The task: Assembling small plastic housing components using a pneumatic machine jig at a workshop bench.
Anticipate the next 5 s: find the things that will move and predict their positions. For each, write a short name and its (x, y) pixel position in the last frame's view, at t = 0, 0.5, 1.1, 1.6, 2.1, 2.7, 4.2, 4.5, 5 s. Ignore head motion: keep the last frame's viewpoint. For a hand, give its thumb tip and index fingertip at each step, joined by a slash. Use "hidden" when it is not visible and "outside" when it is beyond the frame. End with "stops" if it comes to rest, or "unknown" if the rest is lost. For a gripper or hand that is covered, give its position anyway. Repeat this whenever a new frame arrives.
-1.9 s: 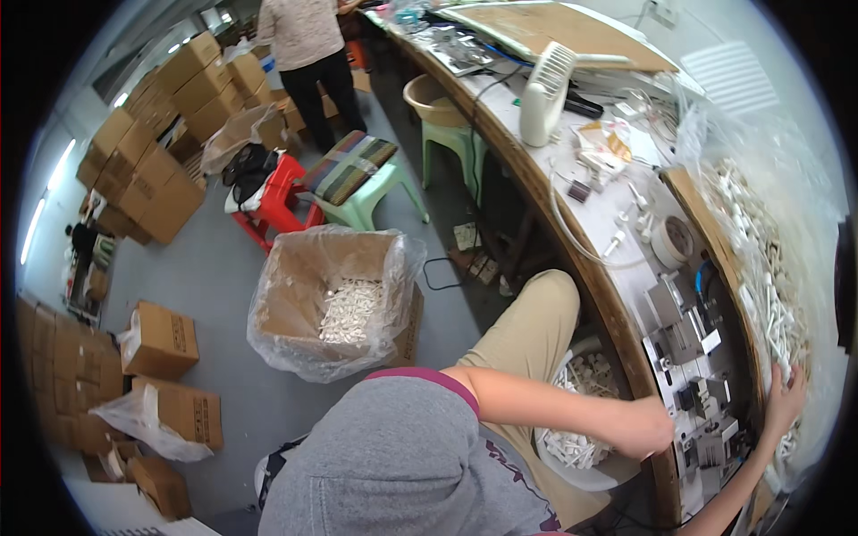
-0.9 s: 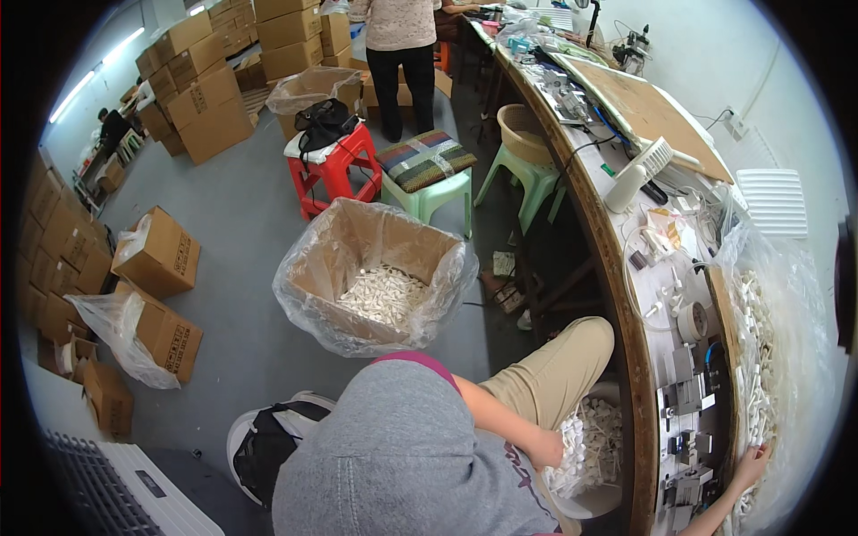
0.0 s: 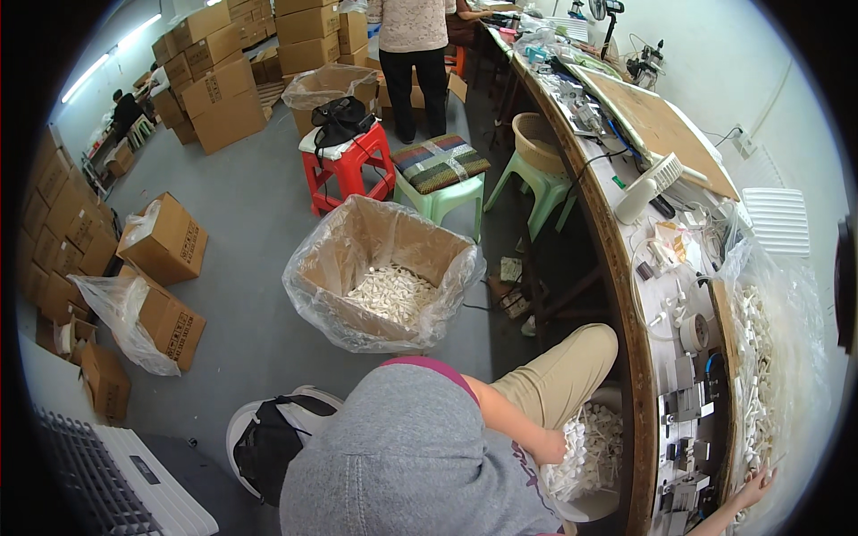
white plastic stemmed cap: hidden (770, 474) (786, 456) (764, 455) (703, 491) (684, 505) (667, 522) (673, 517) (655, 519)
white plastic stemmed cap: hidden hidden hidden hidden (697, 491) (679, 503) (661, 521) (667, 515) (654, 515)
left hand: (539, 463)/(546, 458) (545, 472)/(560, 471) (588, 492)/(613, 486) (669, 470)/(694, 435) (686, 481)/(682, 489) (677, 461)/(681, 455) (655, 480)/(657, 474) (657, 483)/(658, 477) (658, 474)/(666, 472)
right hand: (769, 466)/(772, 467) (776, 473)/(776, 469) (785, 458)/(787, 450) (756, 460)/(764, 450) (691, 490)/(702, 489) (673, 502)/(684, 501) (656, 519)/(667, 519) (661, 514)/(672, 514) (643, 509)/(656, 509)

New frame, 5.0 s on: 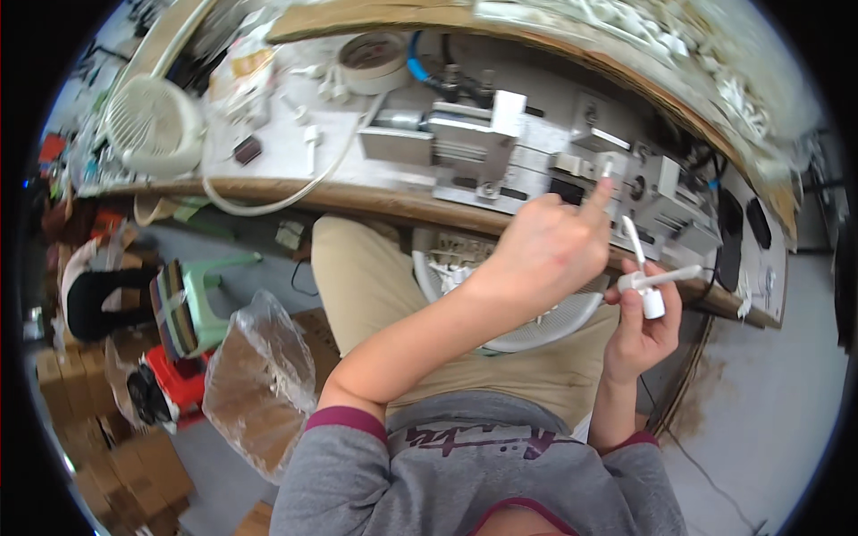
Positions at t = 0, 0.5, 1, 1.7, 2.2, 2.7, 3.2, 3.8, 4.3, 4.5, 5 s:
white plastic stemmed cap: (607, 172) (573, 164) (574, 157) hidden hidden hidden hidden hidden hidden hidden hidden
white plastic stemmed cap: (654, 279) (638, 275) (643, 258) (574, 166) (576, 156) hidden hidden hidden hidden hidden hidden
white plastic stemmed cap: (646, 279) (628, 279) (637, 278) (640, 267) (622, 246) (570, 169) (571, 191) hidden hidden hidden hidden
white plastic stemmed cap: hidden hidden hidden hidden hidden hidden outside (563, 190) (573, 166) (573, 161) (564, 207)
white plastic stemmed cap: hidden hidden hidden hidden hidden (638, 42) (638, 42) (640, 40) (656, 72) (659, 91) (588, 212)
left hand: (579, 243)/(586, 224) (553, 236)/(566, 214) (555, 231)/(568, 206) (559, 238)/(568, 211) (558, 235)/(567, 206) outside outside (553, 240)/(564, 214) (558, 236)/(571, 210) (556, 232)/(567, 207) (596, 114)/(605, 84)
right hand: (621, 291)/(641, 264) (604, 288)/(626, 258) (617, 282)/(629, 253) (621, 275)/(633, 239) (590, 287)/(628, 250) (567, 235)/(570, 219) (562, 223)/(583, 196) (640, 53)/(646, 46) (650, 105)/(653, 83) (650, 133)/(651, 96) (588, 260)/(594, 238)

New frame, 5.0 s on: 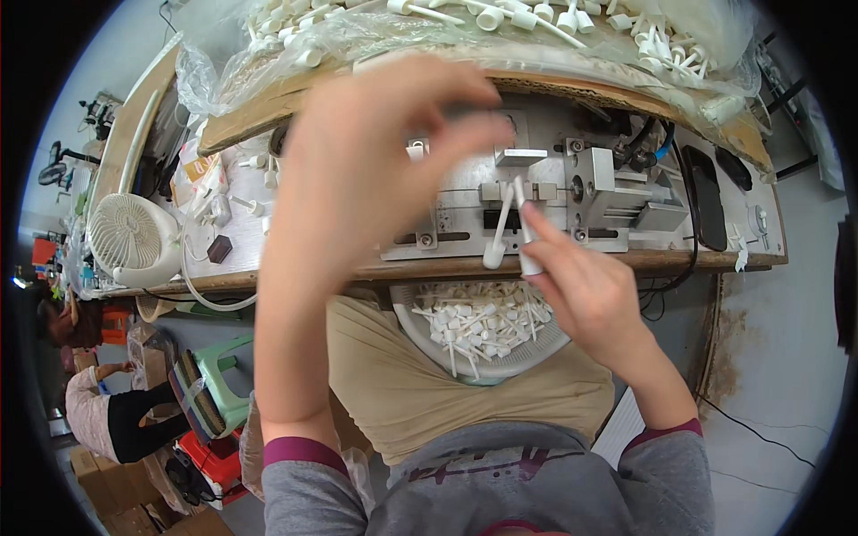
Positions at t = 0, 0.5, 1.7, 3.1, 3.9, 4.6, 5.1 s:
white plastic stemmed cap: (526, 230) (496, 180) hidden hidden hidden hidden hidden
white plastic stemmed cap: hidden (413, 8) (493, 184) hidden hidden hidden hidden
white plastic stemmed cap: hidden hidden hidden (496, 176) (481, 304) hidden hidden
white plastic stemmed cap: hidden hidden hidden (509, 24) (497, 204) (503, 234) hidden
white plastic stemmed cap: hidden hidden hidden hidden (585, 35) (585, 35) (557, 66)
left hand: (482, 137)/(483, 99) (397, 17)/(395, 0) (500, 268)/(500, 232) (498, 259)/(499, 233) (448, 18)/outside (490, 264)/(499, 232) (496, 259)/(499, 230)
right hand: (542, 277)/(538, 255) (524, 259)/(515, 239) (550, 166)/(548, 122) (504, 36)/(547, 39) (513, 262)/(510, 236) (585, 66)/(594, 44) (549, 85)/(554, 55)

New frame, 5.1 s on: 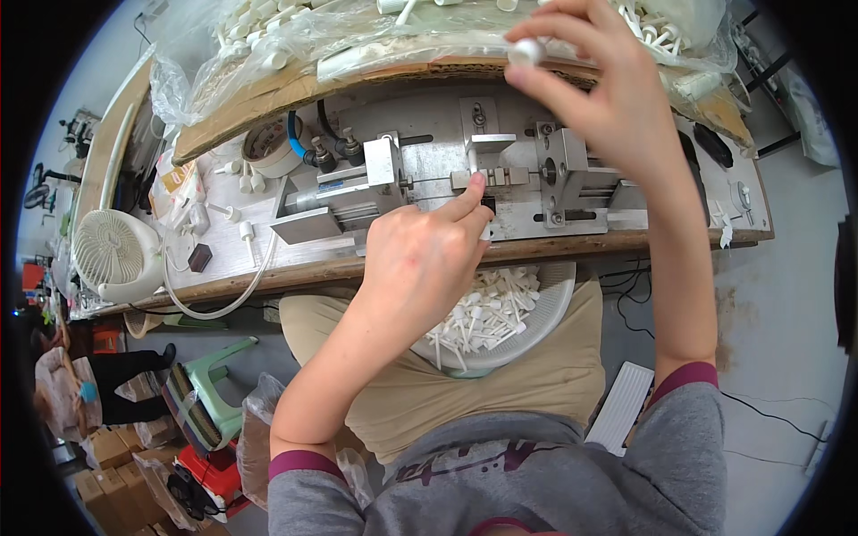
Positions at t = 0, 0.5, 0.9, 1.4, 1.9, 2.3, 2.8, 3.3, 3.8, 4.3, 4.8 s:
white plastic stemmed cap: (526, 52) (473, 181) (475, 168) (475, 229) hidden hidden hidden hidden hidden hidden hidden
white plastic stemmed cap: hidden hidden outside (463, 196) (469, 172) (456, 279) hidden hidden hidden hidden hidden
white plastic stemmed cap: hidden hidden (454, 6) (476, 10) (492, 115) (473, 186) (476, 206) hidden hidden hidden hidden
white plastic stemmed cap: hidden hidden hidden hidden hidden hidden (414, 100) (471, 169) (476, 225) hidden hidden
white plastic stemmed cap: hidden (506, 2) (506, 2) (506, 2) (506, 2) (506, 2) (506, 2) (503, 11) (502, 207) (474, 170) (463, 290)
white plastic stemmed cap: hidden hidden hidden hidden hidden hidden hidden hidden hidden (498, 8) (447, 195)
left hand: (476, 246)/(478, 217) outside outside (478, 250)/(484, 211) (478, 247)/(480, 216) (381, 9)/outside (432, 148)/(427, 97) (477, 245)/(482, 217) (453, 100)/(447, 68) (500, 15)/(493, 1) (451, 253)/(451, 209)
right hand: (519, 71)/(523, 42) (497, 254)/(497, 237) (490, 249)/(494, 229) (469, 23)/(486, 10) (501, 167)/(497, 126) (490, 253)/(489, 231) (499, 182)/(502, 155) (492, 24)/(500, 8) (512, 246)/(510, 220) (491, 245)/(491, 223) outside

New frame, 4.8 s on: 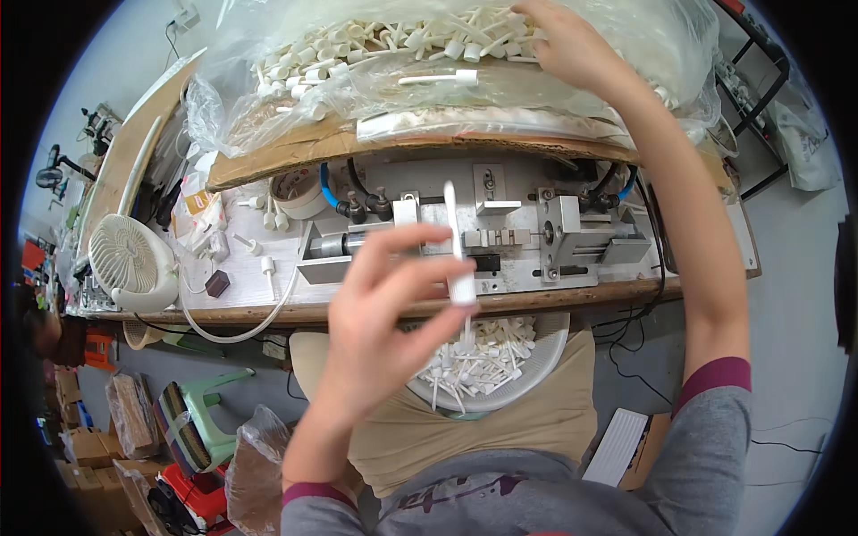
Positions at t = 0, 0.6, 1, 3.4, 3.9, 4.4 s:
white plastic stemmed cap: (457, 255) (449, 334) (464, 301) hidden hidden hidden
left hand: (458, 304)/(461, 266) (454, 369)/(451, 345) (474, 340)/(472, 310) (521, 227)/(519, 217) (524, 226)/(519, 223) (521, 228)/(514, 224)
right hand: (529, 43)/(518, 7) (492, 52)/(457, 6) (492, 65)/(450, 25) unknown

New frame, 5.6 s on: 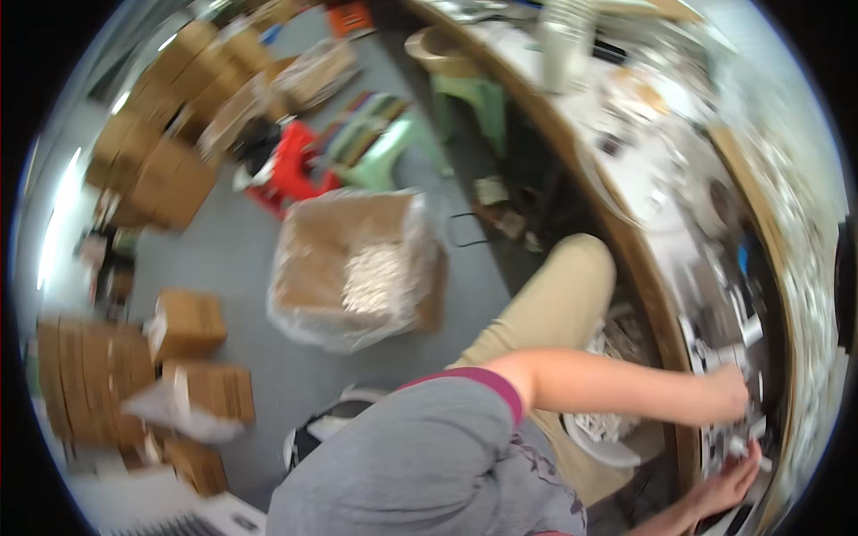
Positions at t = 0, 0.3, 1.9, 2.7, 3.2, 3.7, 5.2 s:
white plastic stemmed cap: (751, 456) (721, 461) hidden hidden hidden hidden hidden
bunch of white plastic stemmed caps: hidden hidden hidden hidden (733, 382) (722, 390) (708, 373)
white plastic stemmed cap: hidden hidden hidden hidden (750, 380) (752, 439) (732, 379)
left hand: (706, 415)/(710, 413) (702, 409)/(705, 404) (696, 398)/(709, 394) (674, 460)/(709, 442) (730, 407)/(747, 360) (723, 402)/(727, 394) (713, 377)/(725, 341)
right hand: (752, 456)/(754, 441) (728, 459)/(726, 448) (827, 336)/(831, 326) unknown

